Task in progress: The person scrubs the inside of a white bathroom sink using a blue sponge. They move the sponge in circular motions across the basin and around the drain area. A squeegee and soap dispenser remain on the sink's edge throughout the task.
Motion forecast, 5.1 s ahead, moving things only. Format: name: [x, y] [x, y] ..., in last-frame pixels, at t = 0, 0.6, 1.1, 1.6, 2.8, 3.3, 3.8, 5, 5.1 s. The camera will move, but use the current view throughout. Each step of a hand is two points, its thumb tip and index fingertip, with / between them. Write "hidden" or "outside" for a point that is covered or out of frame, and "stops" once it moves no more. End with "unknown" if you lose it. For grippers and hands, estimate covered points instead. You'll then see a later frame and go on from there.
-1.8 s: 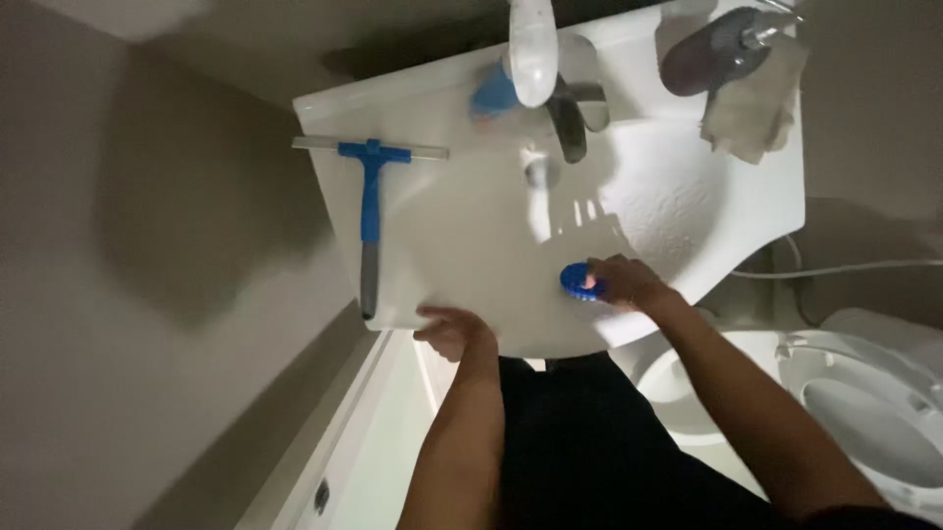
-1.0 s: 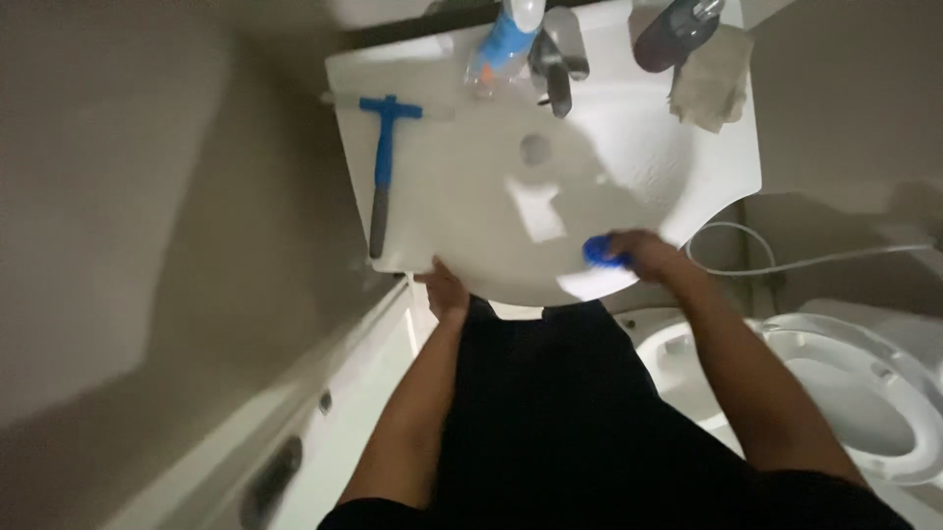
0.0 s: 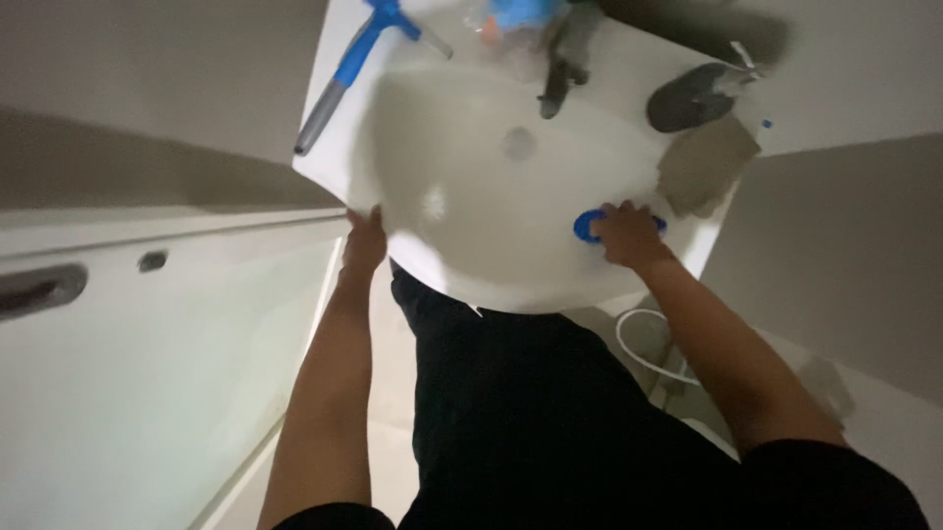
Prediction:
blue scrub brush: [607, 227] [506, 261] [392, 191] [471, 213] [441, 146] [420, 203] [379, 104] [394, 117] [390, 122]
left hand: [376, 231]/[374, 213] [380, 256]/[373, 250] [359, 242]/[367, 241] [356, 219]/[336, 204] [330, 203]/[314, 217] [339, 232]/[330, 237] [342, 229]/[323, 240] [315, 186]/[299, 196] [315, 185]/[298, 194]
right hand: [611, 249]/[599, 235] [512, 277]/[503, 258] [396, 215]/[392, 188] [468, 234]/[455, 214] [427, 157]/[440, 134] [420, 220]/[408, 196] [372, 119]/[379, 96] [381, 131]/[402, 110] [379, 135]/[398, 110]

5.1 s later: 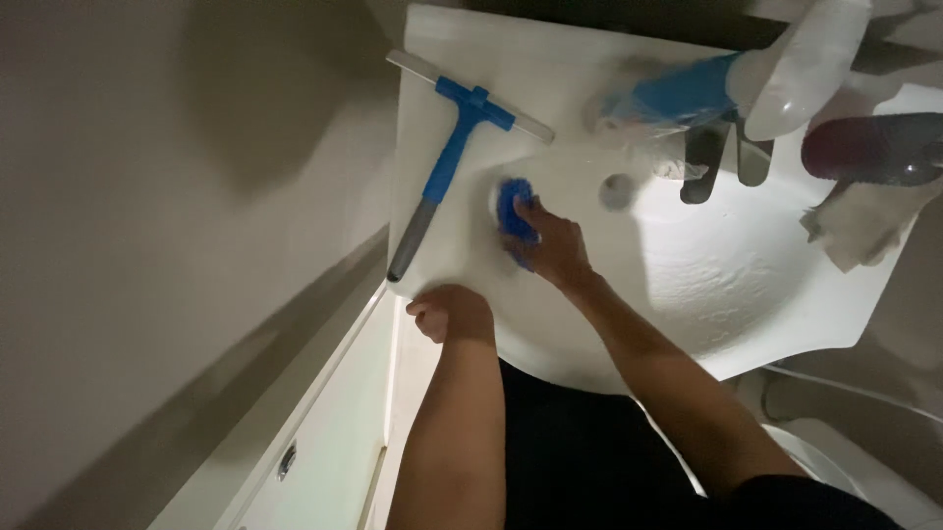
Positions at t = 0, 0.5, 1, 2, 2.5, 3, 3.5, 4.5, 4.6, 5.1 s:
blue scrub brush: [517, 215] [695, 216] [569, 205] [524, 215] [657, 238] [525, 208] [689, 239] [534, 231] [510, 225] [563, 192]
left hand: [443, 293]/[428, 308] [423, 303]/[439, 302] [411, 311]/[428, 306] [408, 320]/[434, 305] [407, 320]/[433, 303] [410, 319]/[427, 301] [416, 322]/[427, 303] [415, 321]/[439, 305] [415, 320]/[437, 304] [419, 313]/[441, 303]
right hand: [510, 234]/[522, 197] [664, 238]/[677, 225] [563, 232]/[573, 205] [520, 244]/[516, 216] [638, 263]/[648, 218] [540, 225]/[536, 208] [662, 266]/[671, 253] [502, 243]/[522, 217] [493, 243]/[510, 217] [560, 212]/[551, 202]

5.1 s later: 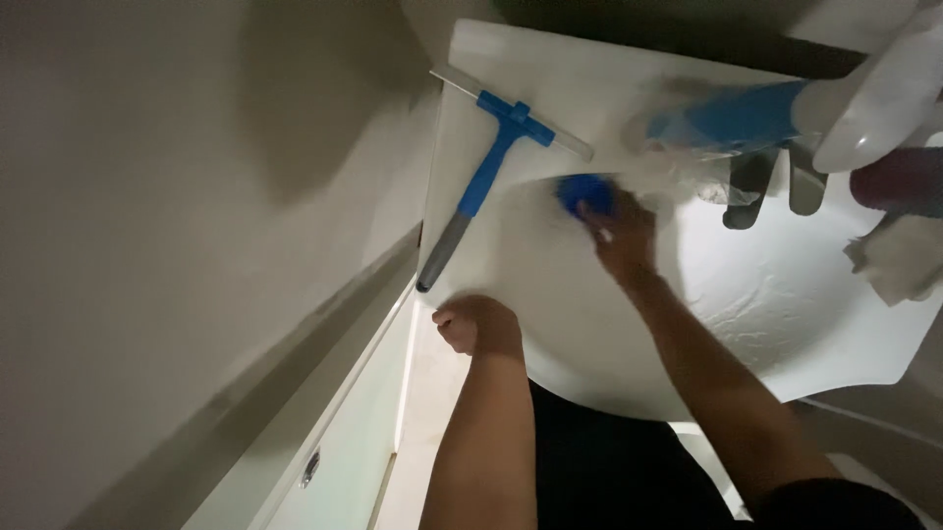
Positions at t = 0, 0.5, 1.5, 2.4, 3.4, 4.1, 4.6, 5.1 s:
blue scrub brush: [591, 197] [576, 210] [549, 275] [701, 237] [705, 338] [675, 387] [609, 359] [802, 311]
left hand: [440, 313]/[462, 303] [439, 320]/[463, 310] [431, 318]/[453, 303] [435, 321]/[461, 307] [474, 315]/[445, 325] [482, 323]/[456, 312] [487, 338]/[472, 338] [526, 342]/[516, 351]
right hand: [587, 218]/[579, 207] [558, 237]/[573, 214] [528, 243]/[537, 203] [675, 255]/[694, 226] [684, 350]/[684, 335] [682, 406]/[659, 378] [616, 379]/[603, 356] [781, 329]/[777, 315]

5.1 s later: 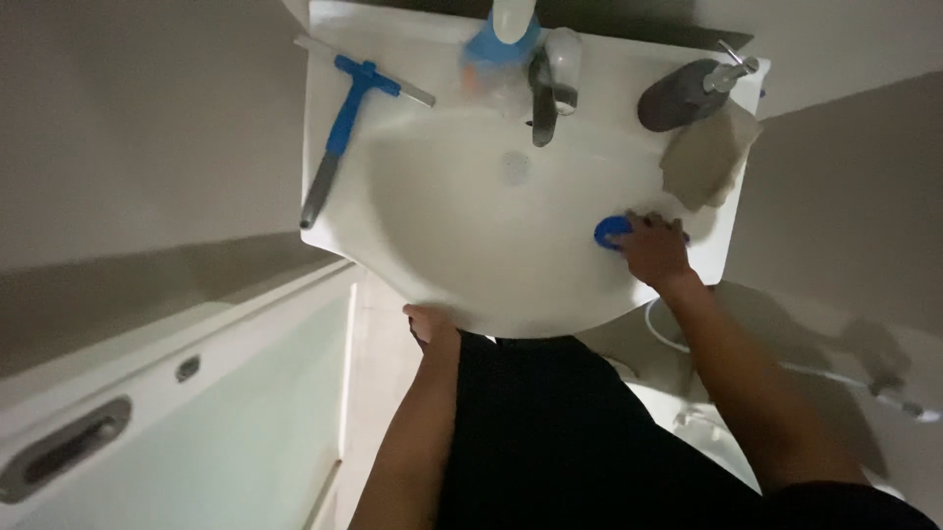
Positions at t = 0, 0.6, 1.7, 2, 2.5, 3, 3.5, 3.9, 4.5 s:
blue scrub brush: [628, 233] [521, 273] [556, 212] [518, 210] [395, 179] [410, 195] [481, 139] [498, 164] [469, 198]
left hand: [414, 301]/[414, 317] [396, 303]/[424, 304] stops
right hand: [615, 250]/[612, 241] [528, 290]/[513, 277] [569, 225]/[554, 221] [526, 229]/[524, 223] [383, 192]/[392, 174] [415, 213]/[409, 198] [491, 159]/[483, 150] [499, 189]/[496, 176] [482, 214]/[470, 204]

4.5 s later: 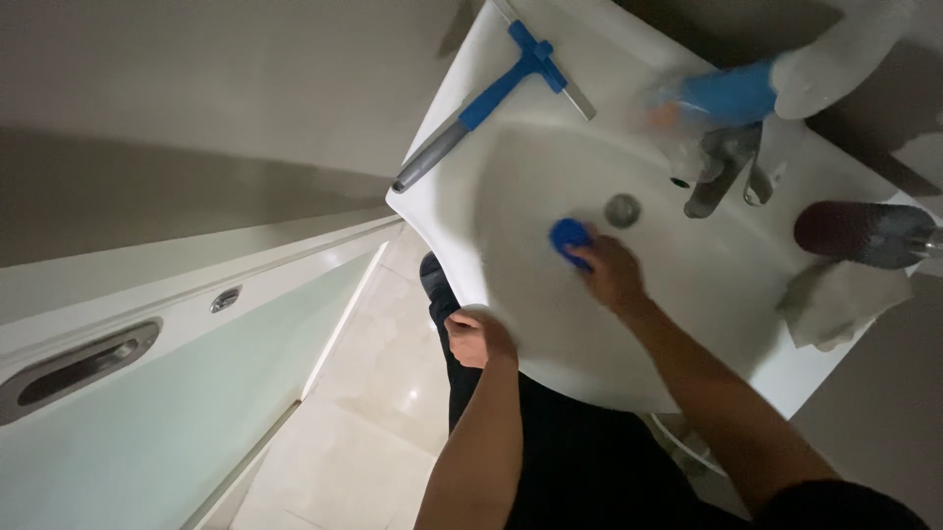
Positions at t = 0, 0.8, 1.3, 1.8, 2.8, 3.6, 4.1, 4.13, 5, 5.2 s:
blue scrub brush: [575, 244] [571, 207] [688, 317] [546, 322] [563, 340] [520, 274] [562, 238] [551, 228] [578, 239] [520, 212]
left hand: [449, 319]/[473, 327] [446, 324]/[471, 334] [447, 322]/[464, 330] [450, 296]/[454, 298] [423, 289]/[420, 283] [423, 260]/[408, 270] [398, 245]/[400, 257] [411, 245]/[397, 257] [387, 240]/[404, 252] [408, 243]/[401, 258]
right hand: [579, 267]/[573, 251] [568, 236]/[566, 215] [675, 330]/[679, 336] [542, 345]/[547, 324] [567, 366]/[563, 335] [520, 295]/[525, 280] [561, 259]/[562, 247] [548, 250]/[551, 237] [561, 249]/[579, 236] [529, 239]/[541, 221]

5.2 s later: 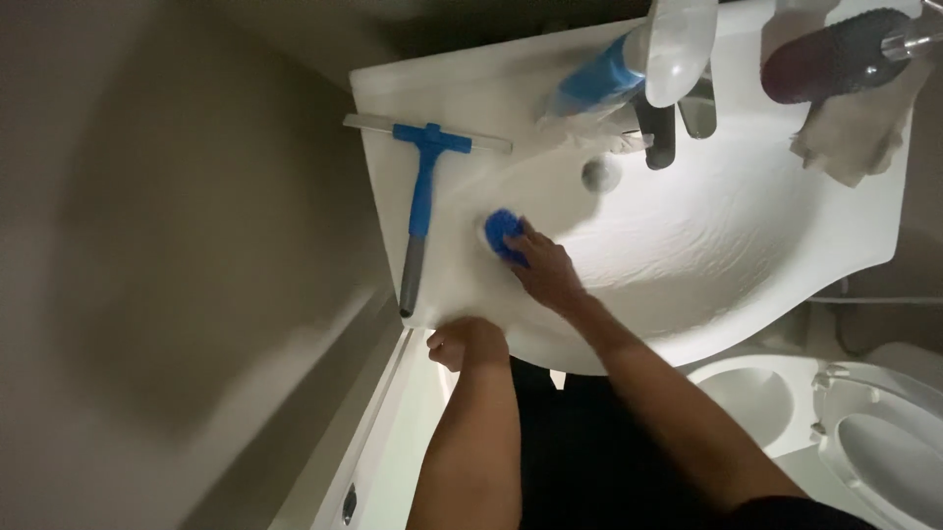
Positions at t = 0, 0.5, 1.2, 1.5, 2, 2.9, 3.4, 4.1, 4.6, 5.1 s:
blue scrub brush: [508, 238] [700, 210] [694, 289] [667, 293] [666, 314] [666, 249] [579, 251] [613, 232] [575, 204] [611, 210]
left hand: [444, 328]/[449, 341] [479, 344]/[453, 358] [425, 308]/[426, 315] [424, 301]/[431, 310] [463, 323]/[491, 316] [458, 311]/[476, 311] [468, 312]/[478, 312] [480, 307]/[489, 315] [485, 309]/[497, 318] [490, 306]/[503, 314]
right hand: [532, 252]/[530, 232] [675, 222]/[686, 210] [706, 304]/[694, 292] [659, 312]/[668, 292] [675, 332]/[666, 311] [680, 256]/[669, 250] [594, 268]/[581, 258] [613, 241]/[612, 245] [576, 218]/[571, 203] [610, 214]/[605, 220]

